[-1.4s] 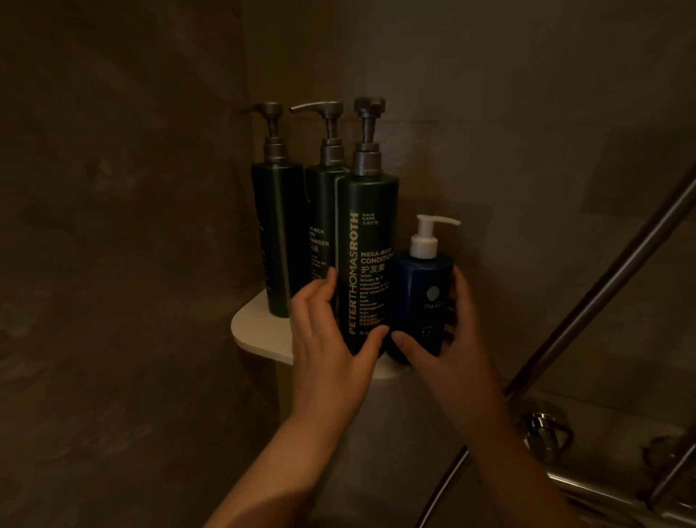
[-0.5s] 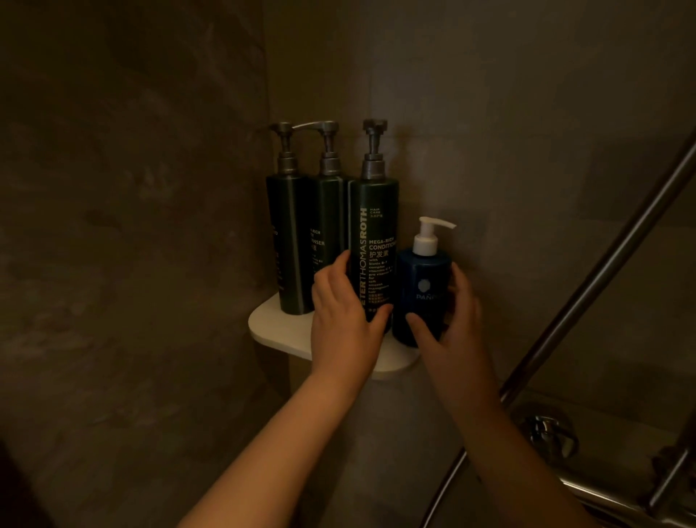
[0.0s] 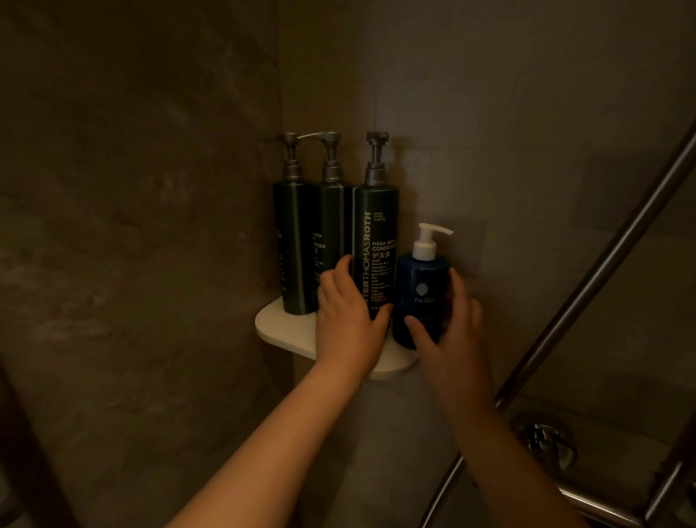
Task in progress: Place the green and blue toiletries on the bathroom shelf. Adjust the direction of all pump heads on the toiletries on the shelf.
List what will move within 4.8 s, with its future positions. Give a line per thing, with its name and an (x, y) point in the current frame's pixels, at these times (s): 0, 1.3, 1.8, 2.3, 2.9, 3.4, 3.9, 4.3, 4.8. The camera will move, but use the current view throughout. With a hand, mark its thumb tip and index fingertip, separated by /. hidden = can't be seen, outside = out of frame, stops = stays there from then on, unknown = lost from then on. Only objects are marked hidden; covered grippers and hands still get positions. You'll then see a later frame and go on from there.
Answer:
green shampoo pump bottle: (295, 238) (287, 232) (278, 231) stops
green conditioner pump bottle: (375, 246) (359, 249) stops
left hand: (389, 304)/(345, 253) (314, 278)/(274, 236) (314, 275)/(279, 240) (309, 269)/(275, 236) (305, 266)/(279, 237) (307, 270)/(274, 241) (304, 269)/(274, 240) (308, 270)/(272, 241) (311, 273)/(272, 244)
right hand: (408, 315)/(451, 265) (286, 203)/(290, 169) (279, 141)/(284, 119) (283, 135)/(279, 136) (286, 137)/(271, 136) (286, 142)/(272, 136) (293, 142)/(277, 140) stops

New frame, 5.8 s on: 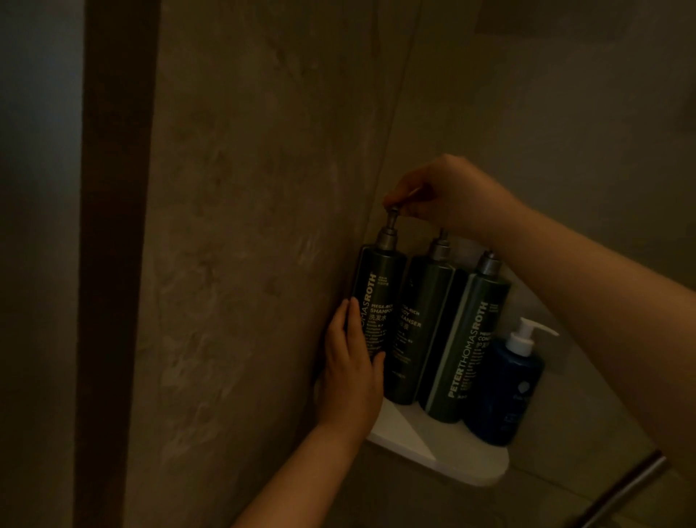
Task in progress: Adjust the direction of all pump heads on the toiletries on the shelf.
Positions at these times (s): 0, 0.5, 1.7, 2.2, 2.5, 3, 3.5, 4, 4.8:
left hand: (384, 349)/(352, 298) (386, 356)/(353, 300) (380, 359)/(365, 304) (372, 375)/(364, 307) (369, 377)/(361, 309) (363, 368)/(357, 306) (382, 365)/(373, 319) (393, 355)/(387, 325) (412, 367)/(387, 317)
right hand: (402, 209)/(386, 205) (400, 209)/(386, 203) (396, 209)/(381, 201) (389, 207)/(380, 201) (386, 205)/(376, 201) (400, 207)/(376, 198) (438, 207)/(424, 187) (444, 217)/(424, 211) (446, 223)/(433, 216)

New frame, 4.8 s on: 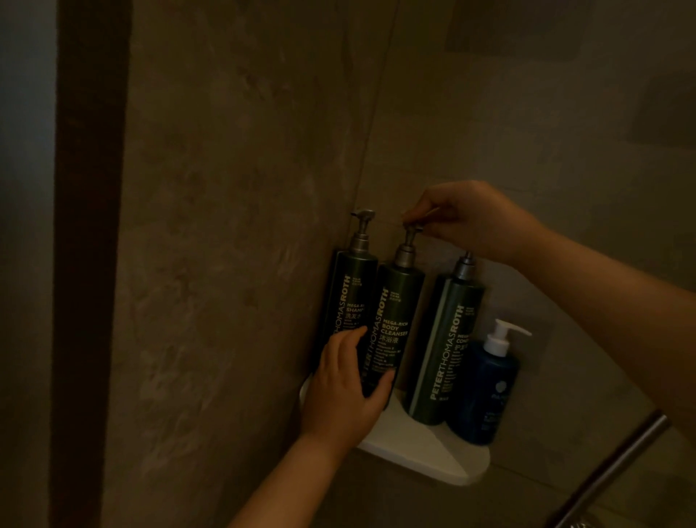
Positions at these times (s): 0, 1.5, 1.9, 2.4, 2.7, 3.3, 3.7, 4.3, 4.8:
left hand: (394, 372)/(369, 323) (405, 383)/(372, 321) (405, 383)/(370, 321) (401, 382)/(372, 319) (401, 381)/(372, 319) (400, 381)/(373, 321) (401, 382)/(373, 323) (400, 382)/(371, 320) (388, 380)/(372, 322)
right hand: (423, 231)/(410, 225) (424, 232)/(413, 223) (421, 231)/(407, 219) (425, 232)/(414, 225) (420, 230)/(407, 220) (421, 229)/(403, 221) (420, 229)/(401, 221) (410, 276)/(405, 215) (409, 288)/(404, 206)

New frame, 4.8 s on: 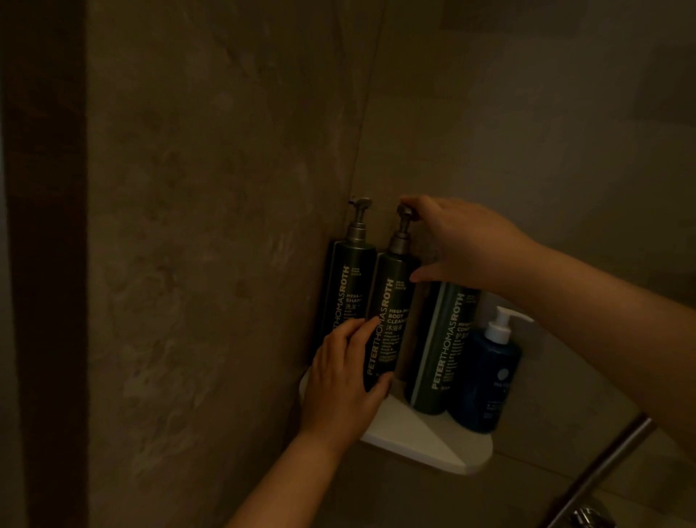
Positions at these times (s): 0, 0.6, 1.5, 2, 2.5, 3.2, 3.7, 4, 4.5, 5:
green conditioner pump bottle: (445, 327) (445, 327) (450, 327) (455, 326) (455, 322) (460, 324) (459, 325) (455, 323) (447, 321) (445, 320)
left hand: (388, 372)/(372, 313) (379, 369)/(381, 330) (419, 375)/(420, 336) (457, 358)/(431, 303) (461, 361)/(426, 304) (461, 362)/(428, 309) (460, 363)/(425, 312) (455, 364)/(419, 316) (442, 364)/(410, 318) (438, 361)/(408, 315)
right hand: (408, 278)/(401, 193) (412, 274)/(403, 196) (492, 213)/(465, 218) (491, 229)/(467, 217) (484, 226)/(465, 213) (482, 224)/(464, 212) (481, 225)/(461, 212) (477, 225)/(457, 211) (468, 222)/(449, 209) (466, 220)/(444, 207)

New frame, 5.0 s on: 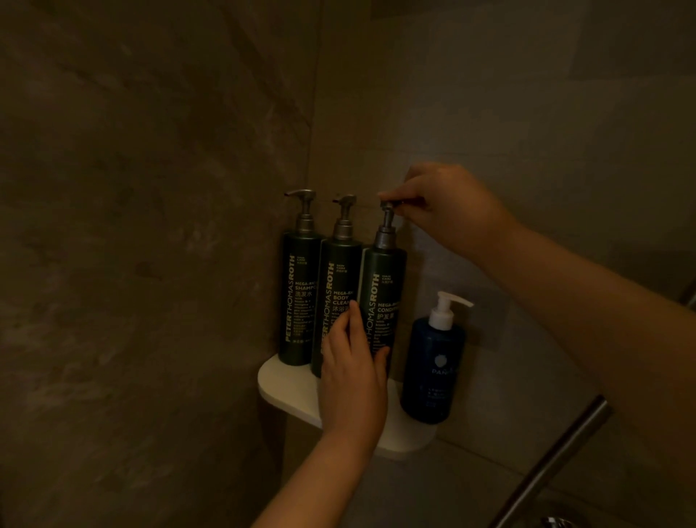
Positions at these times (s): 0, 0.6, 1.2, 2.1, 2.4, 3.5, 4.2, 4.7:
blue bottle with white pump: (434, 365) (434, 365) (434, 365) (434, 365) (435, 366) (428, 370) (423, 364) (419, 362)
left hand: (385, 347)/(351, 301) (385, 346)/(351, 300) (388, 348)/(351, 302) (423, 372)/(409, 322) (439, 385)/(417, 316) (445, 387)/(411, 316) (436, 381)/(401, 311) (392, 391)/(377, 352)
right hand: (395, 204)/(377, 193) (394, 202)/(378, 194) (390, 199)/(377, 191) (473, 295)/(435, 289) (468, 297)/(436, 289) (439, 301)/(422, 291) (443, 339)/(436, 291) (422, 363)/(432, 323)

